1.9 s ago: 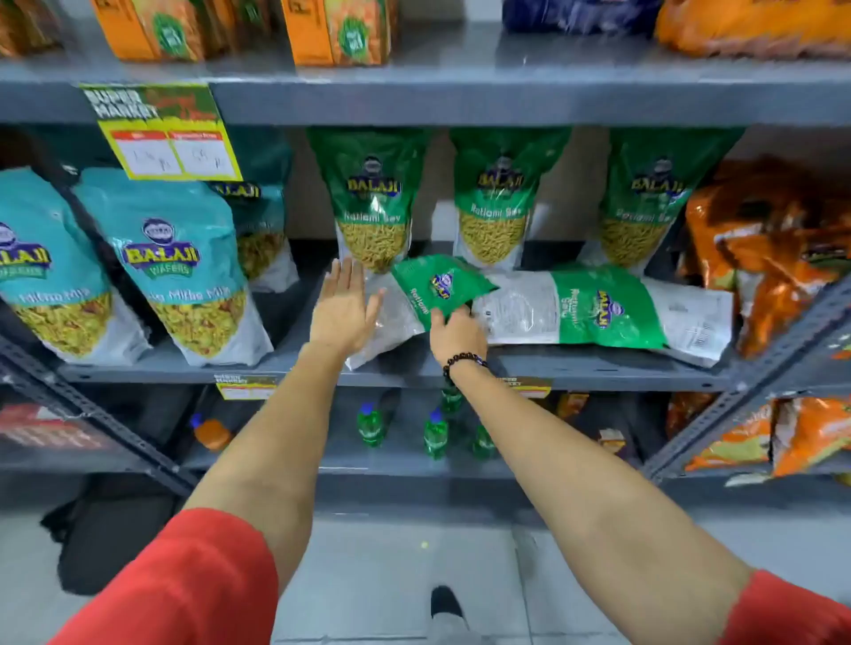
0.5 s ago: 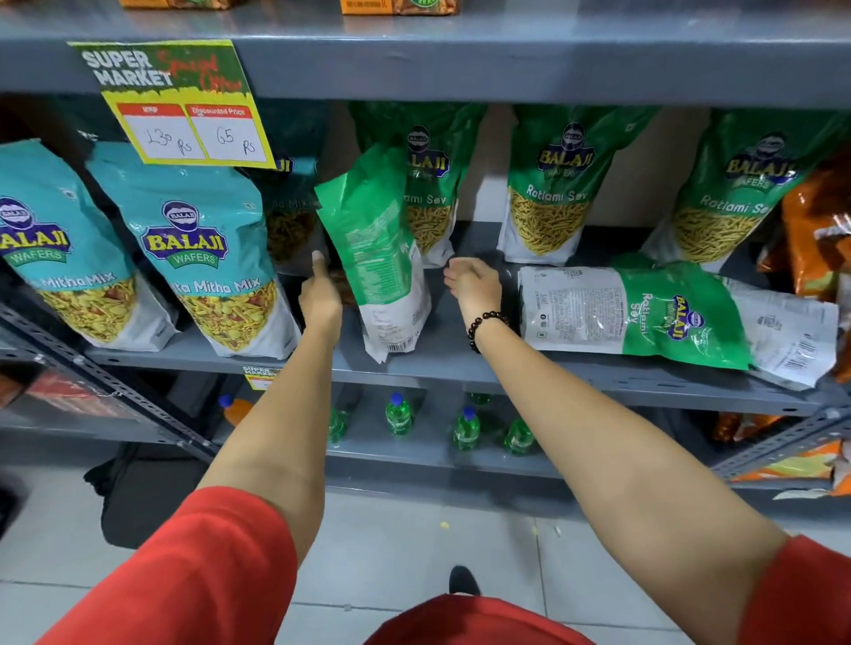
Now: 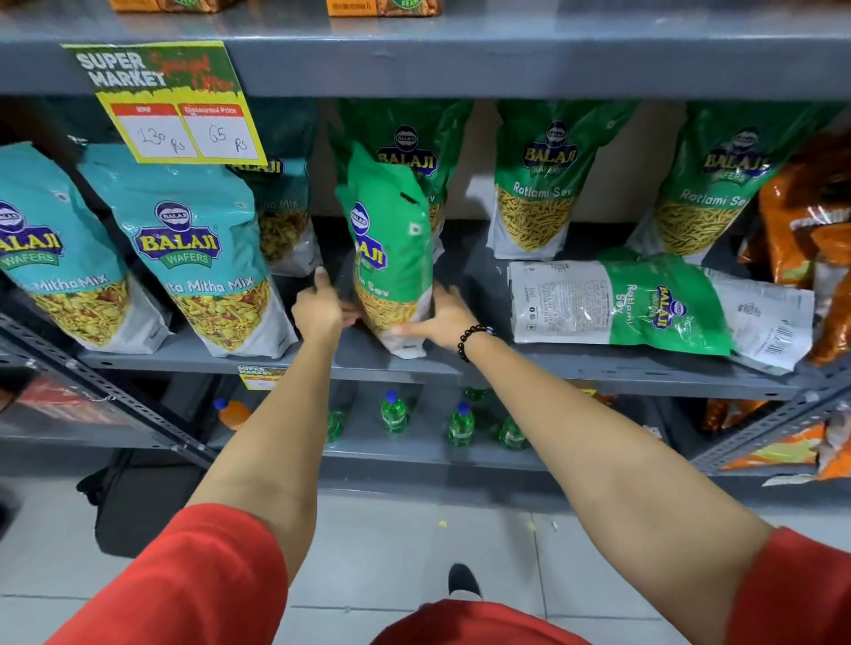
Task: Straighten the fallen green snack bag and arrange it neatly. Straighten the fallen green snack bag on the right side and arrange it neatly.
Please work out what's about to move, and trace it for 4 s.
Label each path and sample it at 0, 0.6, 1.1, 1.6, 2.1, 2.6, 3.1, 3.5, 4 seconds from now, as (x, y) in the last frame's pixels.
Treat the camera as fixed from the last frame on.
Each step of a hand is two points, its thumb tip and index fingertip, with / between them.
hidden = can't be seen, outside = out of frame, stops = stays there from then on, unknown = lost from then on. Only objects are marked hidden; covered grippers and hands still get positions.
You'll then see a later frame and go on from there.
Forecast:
green Balaji Ratlami Sev bag: (390, 253) (385, 242) (370, 265) stops
green Balaji Ratlami Sev bag: (617, 305) (617, 305) (617, 305) (617, 305) (621, 302) (597, 289) (549, 244) (528, 243) (564, 249)
left hand: (322, 271)/(335, 293) (382, 297)/(366, 275) (363, 321)/(350, 295) (390, 341)/(350, 347) (584, 272)/(547, 282) (598, 242)/(571, 259) (485, 224)/(481, 243) (479, 253)/(496, 278) (489, 260)/(502, 281)
right hand: (389, 333)/(420, 283) (410, 304)/(438, 283) (393, 330)/(429, 307) (461, 326)/(482, 302) (613, 316)/(624, 343) (643, 283)/(643, 299) (600, 226)/(600, 221) (587, 280)/(569, 292) (559, 310)/(587, 298)

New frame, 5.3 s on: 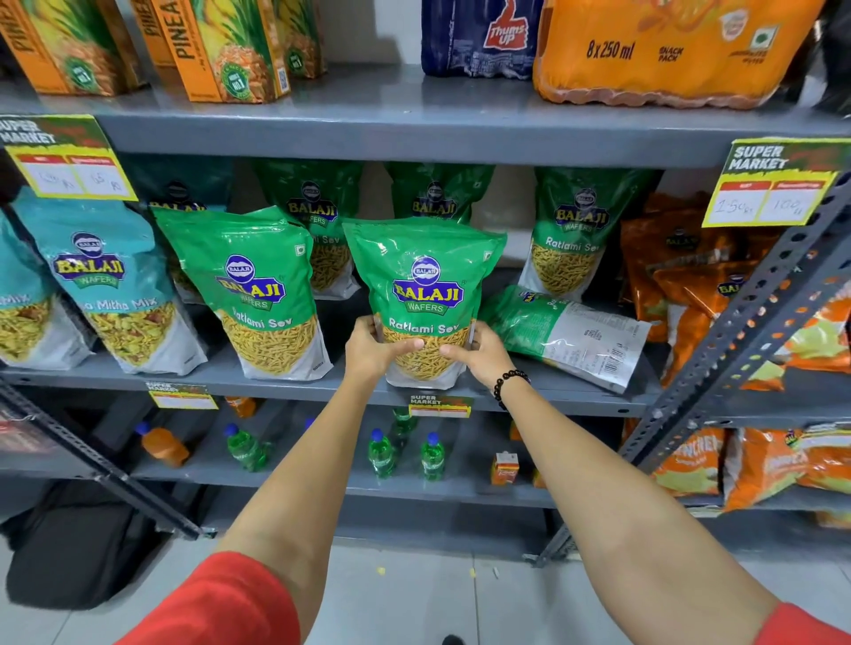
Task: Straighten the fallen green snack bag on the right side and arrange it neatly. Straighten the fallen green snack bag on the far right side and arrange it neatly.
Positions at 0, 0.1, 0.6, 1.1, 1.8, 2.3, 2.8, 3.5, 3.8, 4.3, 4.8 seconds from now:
green Balaji Ratlami Sev bag: (564, 335) (564, 335) (564, 335) (567, 330) (571, 325) (586, 260) (601, 269) (603, 263) (602, 266) (610, 276) (626, 303)
left hand: (421, 340)/(379, 322) (422, 341)/(380, 322) (430, 362)/(378, 363) (542, 329)/(509, 351) (512, 313)/(509, 319) (509, 245)/(504, 259) (520, 274)/(564, 307) (539, 256)/(544, 264) (553, 294)/(536, 278) (584, 306)/(554, 293) (600, 327)/(560, 317)
right hand: (439, 353)/(454, 332) (441, 352)/(456, 333) (470, 345)/(504, 322) (579, 325)/(588, 323) (593, 305)/(579, 306) (618, 287)/(604, 274) (558, 323)/(582, 302) (630, 298)/(637, 299) (607, 304)/(614, 290) (607, 304)/(610, 294) (620, 327)/(620, 320)

